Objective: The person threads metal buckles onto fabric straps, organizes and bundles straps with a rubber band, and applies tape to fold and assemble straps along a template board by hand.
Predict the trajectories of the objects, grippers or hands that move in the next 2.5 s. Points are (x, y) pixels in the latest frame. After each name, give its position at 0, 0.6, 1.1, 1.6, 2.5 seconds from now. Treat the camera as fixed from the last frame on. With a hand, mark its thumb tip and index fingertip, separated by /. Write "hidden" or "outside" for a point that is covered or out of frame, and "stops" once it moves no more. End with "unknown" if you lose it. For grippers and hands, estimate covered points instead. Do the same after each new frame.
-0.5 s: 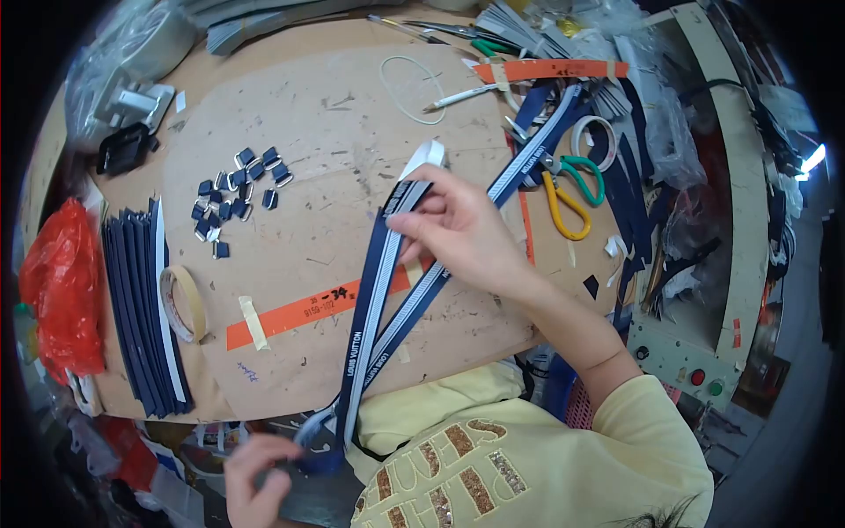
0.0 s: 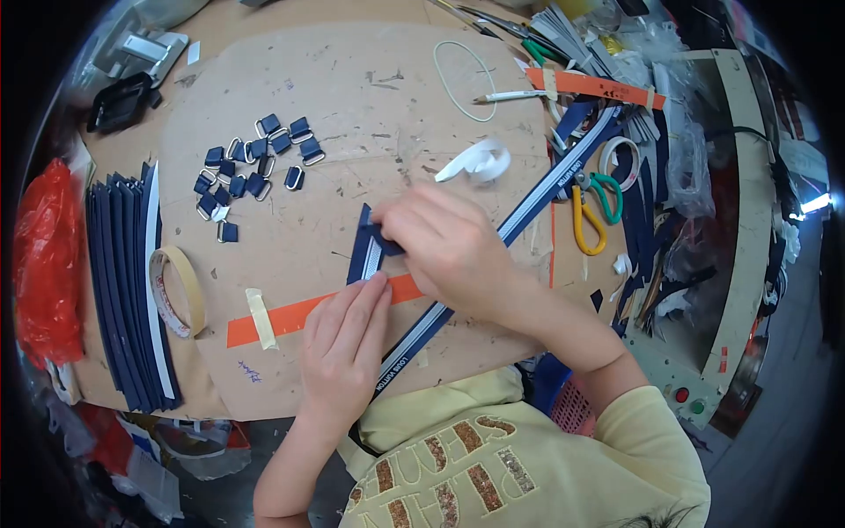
navy strap with white stripe and lettering: (366, 264) (358, 288) (362, 283) (361, 271) (372, 246)
left hand: (386, 317)/(388, 291) (369, 331)/(367, 312) (367, 333)/(366, 317) (369, 325)/(371, 310) (366, 322)/(370, 284)
right hand: (408, 241)/(395, 233) (398, 279)/(389, 263) (390, 257)/(388, 249) (391, 251)/(387, 244) (391, 217)/(394, 201)

